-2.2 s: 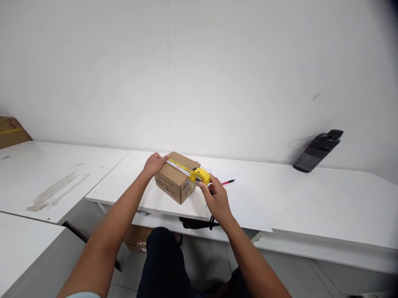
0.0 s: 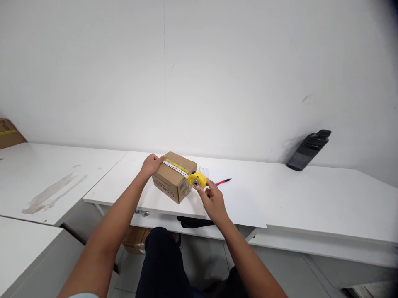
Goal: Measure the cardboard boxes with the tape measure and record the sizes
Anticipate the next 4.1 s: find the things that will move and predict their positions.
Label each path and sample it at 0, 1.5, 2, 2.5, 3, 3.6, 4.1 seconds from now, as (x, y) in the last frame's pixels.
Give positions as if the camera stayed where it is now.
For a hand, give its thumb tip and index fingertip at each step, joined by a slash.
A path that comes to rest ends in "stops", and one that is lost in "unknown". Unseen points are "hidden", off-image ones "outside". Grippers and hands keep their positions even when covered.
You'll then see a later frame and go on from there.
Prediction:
yellow tape measure: (197, 180) (194, 172) (192, 170) (192, 171) stops
right hand: (198, 186)/(198, 179) (197, 177)/(196, 176) (195, 174)/(196, 175) (195, 176)/(195, 171) stops

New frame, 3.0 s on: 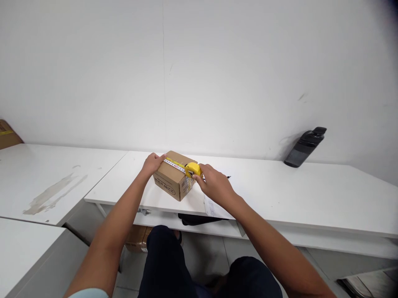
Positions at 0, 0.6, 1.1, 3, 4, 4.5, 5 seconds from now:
small cardboard box with yellow tape: (175, 175) (174, 176) (175, 176) (203, 187) (212, 175) (204, 172) (189, 192)
yellow tape measure: (193, 170) (192, 171) (192, 171) hidden (220, 238) (214, 261) (210, 258)
left hand: (166, 155)/(158, 161) (166, 155)/(158, 162) (164, 155)/(158, 161) (181, 179)/(169, 183) (207, 215)/(200, 190) (198, 177)/(190, 163) (164, 169)/(167, 176)

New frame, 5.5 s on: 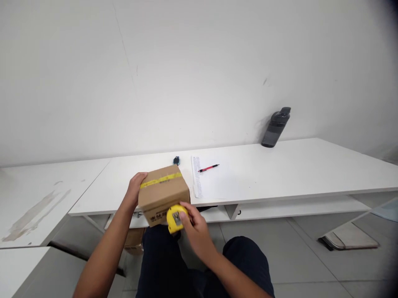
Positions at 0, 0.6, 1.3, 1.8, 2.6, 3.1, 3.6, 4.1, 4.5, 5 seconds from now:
small cardboard box with yellow tape: (164, 194) (156, 180) (156, 180) (156, 180) (156, 180) (162, 177) (164, 173) (166, 172) (167, 174) (170, 173)
yellow tape measure: (177, 218) (184, 200) (246, 194) (231, 183) (211, 167) (198, 166) (200, 168) (201, 170) stops
left hand: (147, 173)/(149, 176) (157, 197)/(166, 206) (107, 163)/(106, 175) (139, 175)/(138, 181) (156, 175)/(152, 173) (156, 175)/(153, 178) (157, 175)/(153, 179) (157, 174)/(155, 177) stops
right hand: (182, 212)/(180, 204) (193, 195)/(187, 188) (236, 191)/(256, 185) unknown

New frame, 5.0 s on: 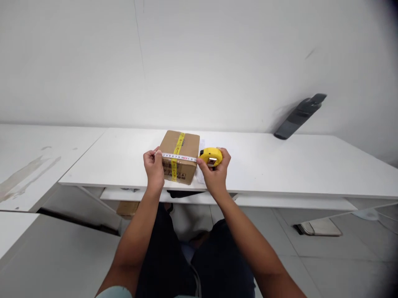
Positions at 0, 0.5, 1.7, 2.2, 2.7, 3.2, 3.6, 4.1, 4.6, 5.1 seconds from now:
small cardboard box with yellow tape: (180, 156) (179, 158) (180, 160) (180, 160) (180, 160) (179, 160) (177, 161) (175, 155) (157, 151) (156, 153)
yellow tape measure: (211, 157) (210, 156) (211, 158) (211, 158) (212, 158) (211, 160) (205, 163) (179, 184) (215, 196) (199, 204)
left hand: (158, 153)/(154, 155) (158, 152)/(154, 154) (159, 152)/(155, 154) (159, 152)/(159, 149) (159, 152)/(163, 151) (158, 152)/(163, 151) (155, 151)/(160, 151) (135, 155)/(159, 151) (119, 159)/(137, 158) (134, 156)/(137, 153)
right hand: (198, 161)/(214, 151) (198, 160)/(214, 149) (201, 161)/(212, 149) (202, 162)/(211, 151) (201, 161)/(212, 150) (202, 162)/(212, 153) (194, 166)/(204, 153) (175, 186)/(177, 173) (211, 192)/(217, 184) (196, 201)/(201, 191)

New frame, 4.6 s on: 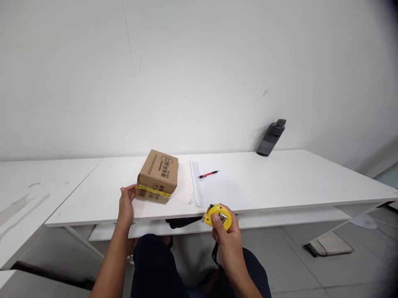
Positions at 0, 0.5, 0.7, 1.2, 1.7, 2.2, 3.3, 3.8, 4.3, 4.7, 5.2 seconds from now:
small cardboard box with yellow tape: (158, 176) (157, 178) (157, 178) (171, 182) (170, 181) (177, 187) stops
yellow tape measure: (218, 218) (204, 229) (201, 235) (199, 243) (200, 245) (198, 248) (325, 193) (271, 182) (231, 174) (206, 173) (207, 177)
left hand: (120, 187)/(137, 184) (136, 183)/(138, 179) (140, 174)/(137, 169) (157, 176)/(160, 170) (176, 191)/(164, 177) (171, 195)/(164, 176) unknown
right hand: (214, 214)/(219, 205) (200, 226)/(204, 214) (200, 232)/(203, 219) (196, 241)/(199, 225) (199, 244)/(201, 227) (196, 247)/(199, 228) (315, 196)/(327, 190) unknown

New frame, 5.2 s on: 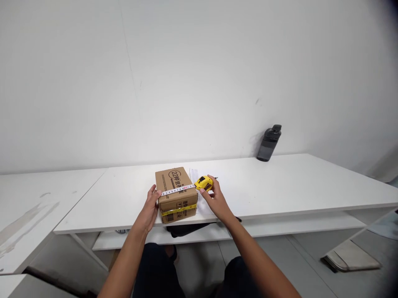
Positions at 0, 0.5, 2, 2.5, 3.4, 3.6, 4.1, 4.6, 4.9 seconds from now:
yellow tape measure: (204, 184) (198, 178) (206, 180) (206, 180) (208, 177) (208, 176) (209, 180) (231, 177) (219, 188)
right hand: (202, 188)/(207, 176) (193, 175)/(199, 170) (202, 176)/(203, 174) (201, 178)/(205, 174) (202, 180)/(207, 172) (201, 180)/(206, 172) (201, 181)/(207, 175) (223, 171)/(232, 169) (215, 180)/(221, 179)

